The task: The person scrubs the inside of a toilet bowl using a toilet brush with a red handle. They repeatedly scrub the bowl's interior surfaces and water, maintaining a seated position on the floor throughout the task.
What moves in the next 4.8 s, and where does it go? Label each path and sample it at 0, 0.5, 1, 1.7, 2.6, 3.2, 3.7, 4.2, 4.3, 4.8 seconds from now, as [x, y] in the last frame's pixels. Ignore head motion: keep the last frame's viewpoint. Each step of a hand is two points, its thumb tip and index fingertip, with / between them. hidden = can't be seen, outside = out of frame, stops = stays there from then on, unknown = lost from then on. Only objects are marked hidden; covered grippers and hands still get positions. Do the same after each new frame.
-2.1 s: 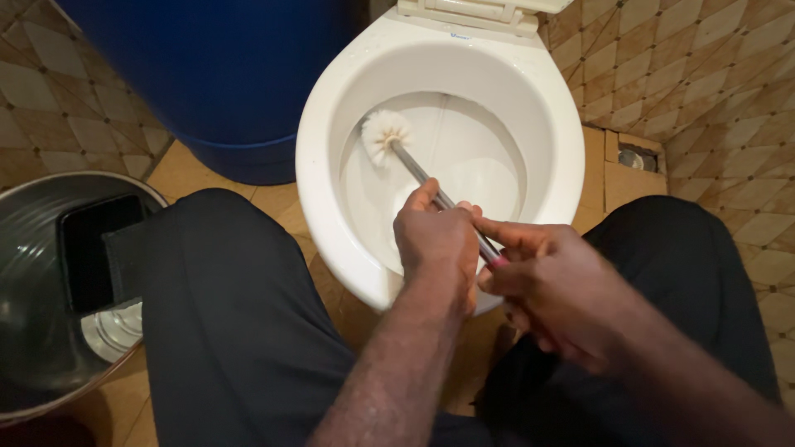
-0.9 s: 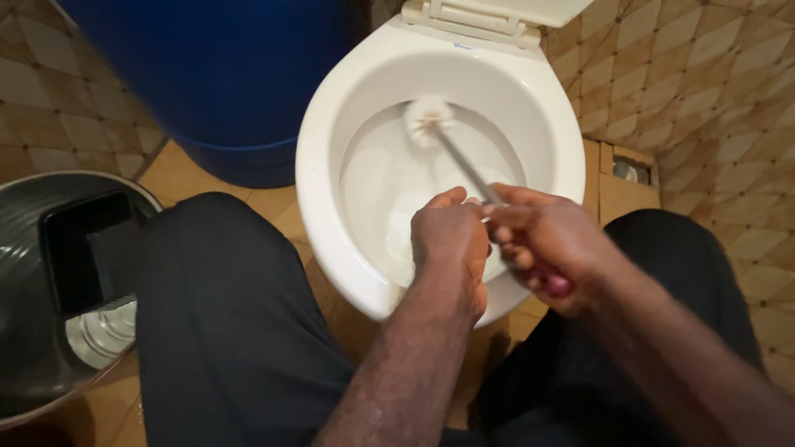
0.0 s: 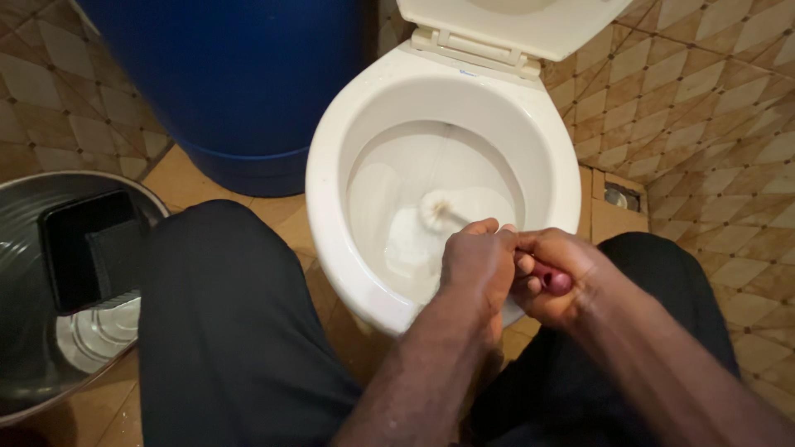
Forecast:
toilet brush with red handle: [491, 238] [500, 247] [562, 215] [588, 198] [598, 225] [599, 221] [589, 214] [552, 236] [579, 235] [603, 209]
left hand: [510, 237]/[498, 226] [515, 235]/[529, 254] [544, 240]/[547, 190] [552, 196]/[538, 217] [572, 229]/[563, 239] [567, 224]/[558, 231] [552, 217]/[544, 219] [523, 241]/[519, 236] [547, 246]/[544, 244] [573, 226]/[566, 231]
right hand: [506, 228]/[501, 236] [522, 243]/[515, 255] [633, 185]/[560, 203] [572, 160]/[569, 152] [662, 168]/[635, 181] [666, 185]/[635, 191] [647, 181]/[619, 188] [582, 210]/[562, 216] [604, 188]/[583, 196] [659, 135]/[631, 154]

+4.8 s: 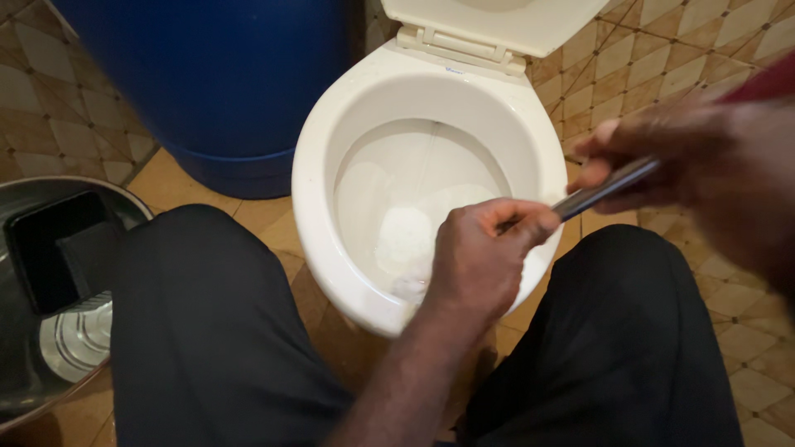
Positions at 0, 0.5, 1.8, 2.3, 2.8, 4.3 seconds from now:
toilet brush with red handle: [584, 200] [569, 172] [570, 184] [553, 191] [550, 186] [566, 175]
left hand: [555, 218]/[549, 224] [541, 206]/[538, 203] [546, 209]/[536, 213] [531, 209]/[526, 215] [528, 204]/[525, 210] [536, 202]/[530, 208]
right hand: [636, 124]/[610, 145] [581, 103]/[568, 115] [626, 89]/[574, 113] [608, 108]/[565, 118] [590, 103]/[574, 110] [607, 107]/[582, 100]

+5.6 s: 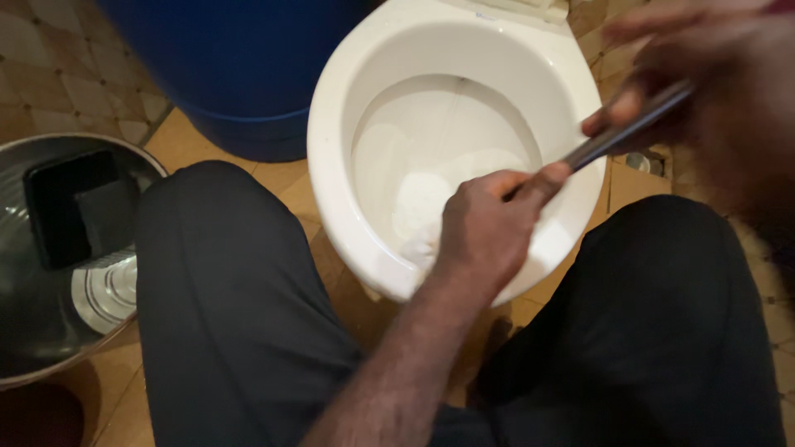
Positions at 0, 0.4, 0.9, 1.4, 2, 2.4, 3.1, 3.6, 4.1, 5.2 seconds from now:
toilet brush with red handle: [596, 148] [602, 149] [593, 166] [576, 177] [595, 139] [570, 148] [516, 156] [500, 151] [430, 193] [507, 180]
left hand: [564, 174]/[544, 214] [572, 172]/[530, 221] [575, 176]/[536, 200] [538, 180]/[517, 187] [548, 176]/[523, 215] [531, 184]/[527, 188] [528, 197]/[508, 179] [513, 199]/[496, 183] [469, 176]/[479, 170] [445, 166]/[485, 169]
right hand: [670, 57]/[631, 41] [704, 27]/[641, 28] [678, 109]/[648, 84] [611, 123]/[584, 100] [665, 49]/[621, 42] [586, 34]/[546, 39] [515, 135]/[490, 126] [441, 101]/[430, 112] [405, 208]/[385, 191] [487, 201]/[460, 168]

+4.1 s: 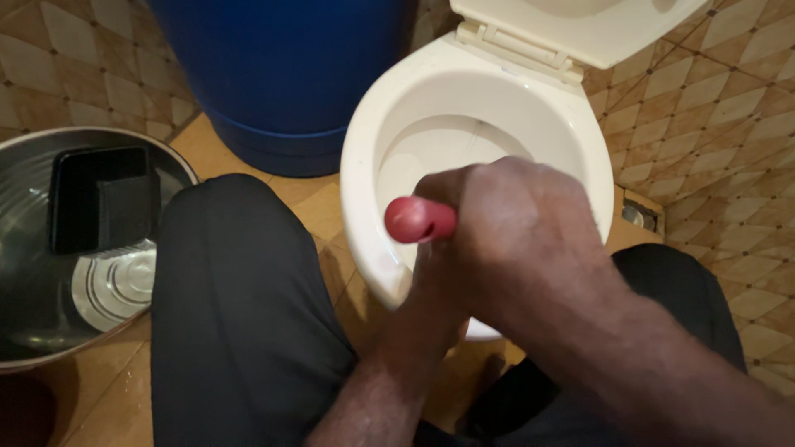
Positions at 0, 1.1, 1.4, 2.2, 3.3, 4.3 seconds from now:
toilet brush with red handle: [453, 230] [524, 224] [536, 233] [543, 201] [613, 209] [615, 221]
left hand: [490, 217]/[498, 212] [466, 205]/[502, 210] [484, 199]/[506, 201] [467, 186]/[496, 193] [505, 175]/[524, 186] [576, 205]/[576, 200]
right hand: [433, 242]/[414, 224] [505, 243]/[483, 209] [515, 245]/[500, 218] [523, 204]/[514, 188] [570, 183]/[559, 170] [637, 246]/[638, 195]

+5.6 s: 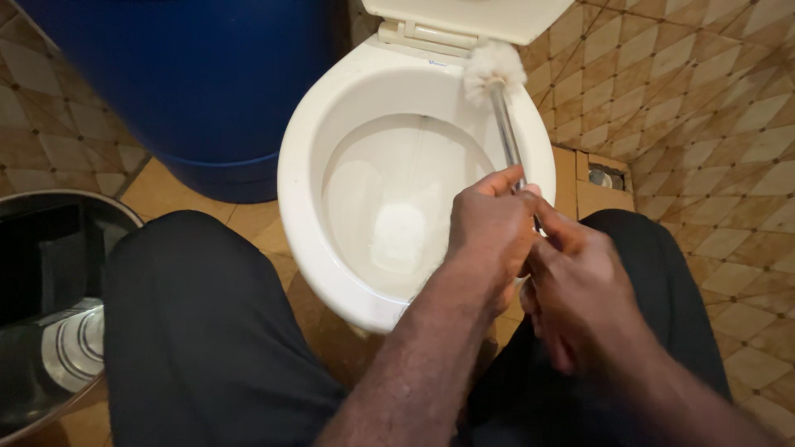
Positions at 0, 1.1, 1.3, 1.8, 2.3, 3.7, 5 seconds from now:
toilet brush with red handle: [522, 189] [471, 182] [447, 175] [509, 196] [455, 177] [526, 204] [459, 198]
left hand: [533, 185]/[518, 169] [471, 193]/[465, 164] [448, 194]/[438, 157] [501, 208]/[504, 180] [457, 195]/[445, 174] [529, 209]/[521, 189] [433, 184]/[414, 190]
right hand: [527, 233]/[525, 190] [480, 220]/[474, 159] [459, 209]/[459, 163] [511, 234]/[519, 189] [458, 211]/[465, 171] [523, 237]/[533, 196] [472, 236]/[466, 198]

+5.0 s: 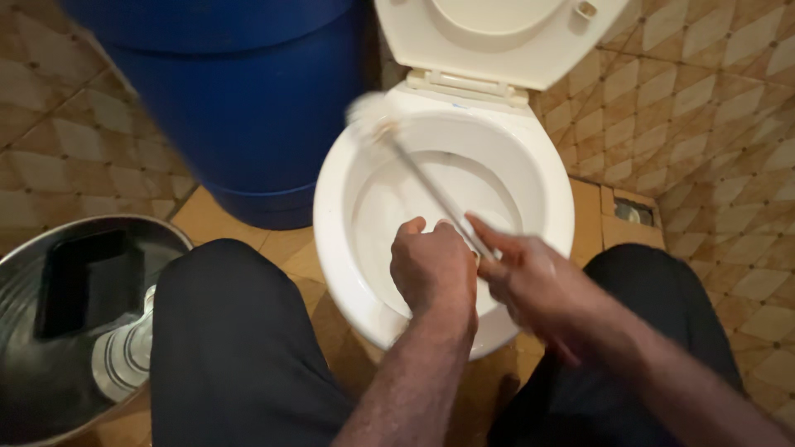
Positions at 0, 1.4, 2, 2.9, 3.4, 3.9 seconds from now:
toilet brush with red handle: [466, 232] [445, 258] [442, 292] [445, 288] [459, 289] [453, 279]
left hand: [439, 221]/[423, 226] [433, 249]/[446, 264] [399, 252]/[418, 251] [413, 251]/[416, 248] [420, 255]/[432, 254] [438, 260]/[433, 245]
right hand: [478, 268]/[473, 231] [481, 303]/[457, 263] [464, 336]/[445, 274] [478, 347]/[460, 304] [487, 346]/[459, 297] [474, 321]/[463, 282]

